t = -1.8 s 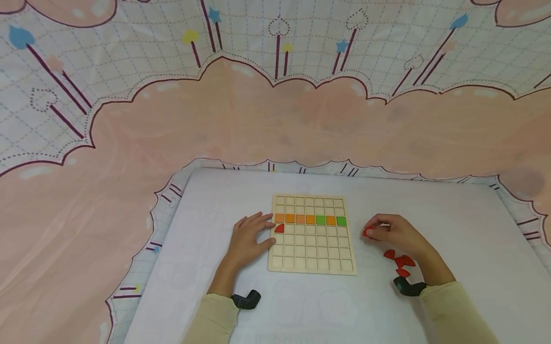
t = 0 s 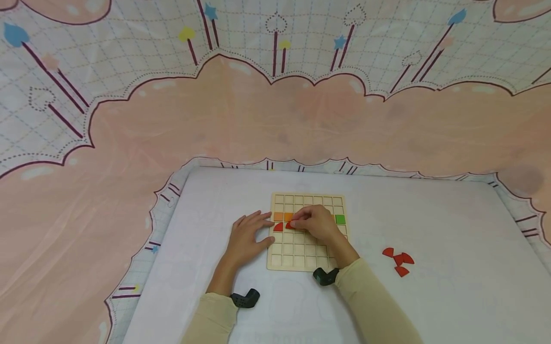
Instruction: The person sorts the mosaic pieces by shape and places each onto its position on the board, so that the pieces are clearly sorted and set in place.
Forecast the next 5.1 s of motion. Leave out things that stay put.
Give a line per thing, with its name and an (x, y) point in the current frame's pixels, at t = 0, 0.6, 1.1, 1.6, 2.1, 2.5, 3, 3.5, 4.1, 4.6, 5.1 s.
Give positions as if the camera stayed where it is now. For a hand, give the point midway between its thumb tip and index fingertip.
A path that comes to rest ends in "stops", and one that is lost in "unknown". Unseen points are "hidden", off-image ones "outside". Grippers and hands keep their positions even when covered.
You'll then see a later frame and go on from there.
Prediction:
red quarter-circle mosaic piece: (399, 260) (399, 260) (399, 260) (399, 260) (399, 260) (399, 260) (399, 260) (399, 260) (398, 256) (390, 249) hidden
right hand: (286, 222) (285, 224) (286, 227) (286, 228) (290, 226) (315, 223) (350, 231) (376, 249) (382, 256) (374, 252) (371, 250)

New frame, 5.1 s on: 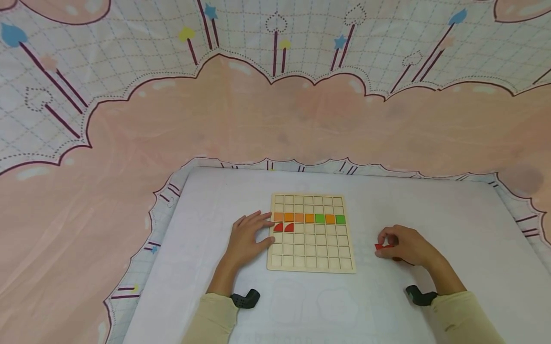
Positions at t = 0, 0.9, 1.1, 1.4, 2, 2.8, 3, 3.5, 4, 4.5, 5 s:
red quarter-circle mosaic piece: (380, 247) (361, 236) (350, 230) (334, 230) (310, 227) (300, 226) stops
right hand: (371, 250) (351, 239) (340, 234) (328, 227) (307, 224) (297, 222) (297, 223) (297, 225) (298, 227) (298, 228) (308, 224)

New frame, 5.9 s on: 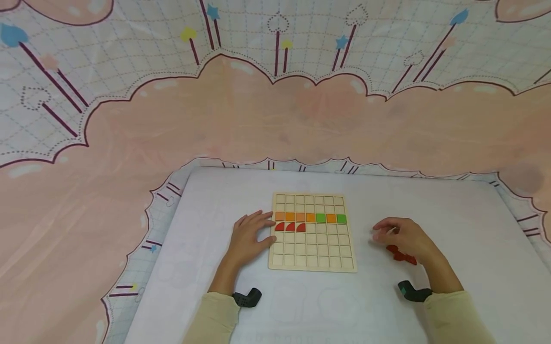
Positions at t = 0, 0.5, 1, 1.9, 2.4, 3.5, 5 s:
red quarter-circle mosaic piece: (411, 259) (411, 259) (410, 258) (406, 253) (406, 250) (362, 229) (311, 225)
right hand: (366, 234) (396, 249) (402, 257) (399, 254) (399, 254) (354, 231) (309, 221)

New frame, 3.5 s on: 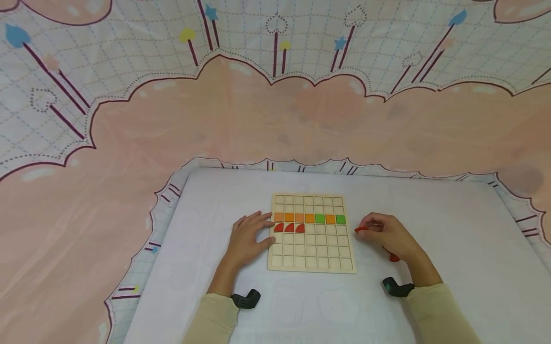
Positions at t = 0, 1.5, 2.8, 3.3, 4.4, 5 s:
red quarter-circle mosaic piece: (362, 229) (311, 225) stops
right hand: (353, 231) (308, 222) (307, 229) (308, 229) (357, 232) (382, 248)

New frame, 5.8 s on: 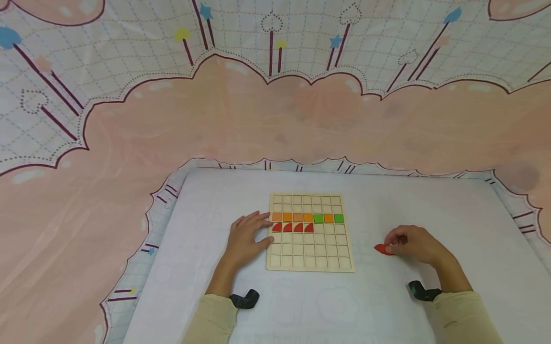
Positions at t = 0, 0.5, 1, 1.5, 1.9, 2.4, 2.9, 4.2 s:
red quarter-circle mosaic piece: (388, 250) (387, 246) (377, 237) (343, 224) (326, 222) (321, 222) (319, 226) (320, 228)
right hand: (379, 247) (379, 249) (369, 238) (334, 223) (318, 222) (314, 223) (313, 223) (317, 227)

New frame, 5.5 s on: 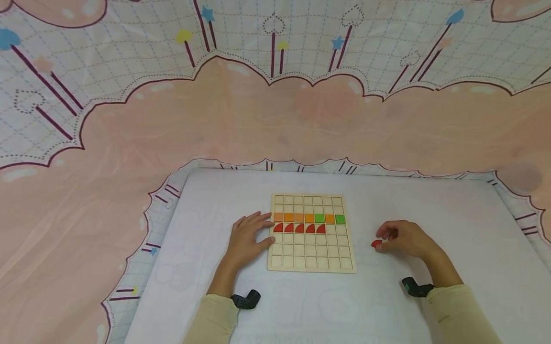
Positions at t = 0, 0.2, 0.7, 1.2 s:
red quarter-circle mosaic piece: (377, 244) (377, 243) (364, 237) hidden
right hand: (370, 243) (370, 245) (358, 239) unknown

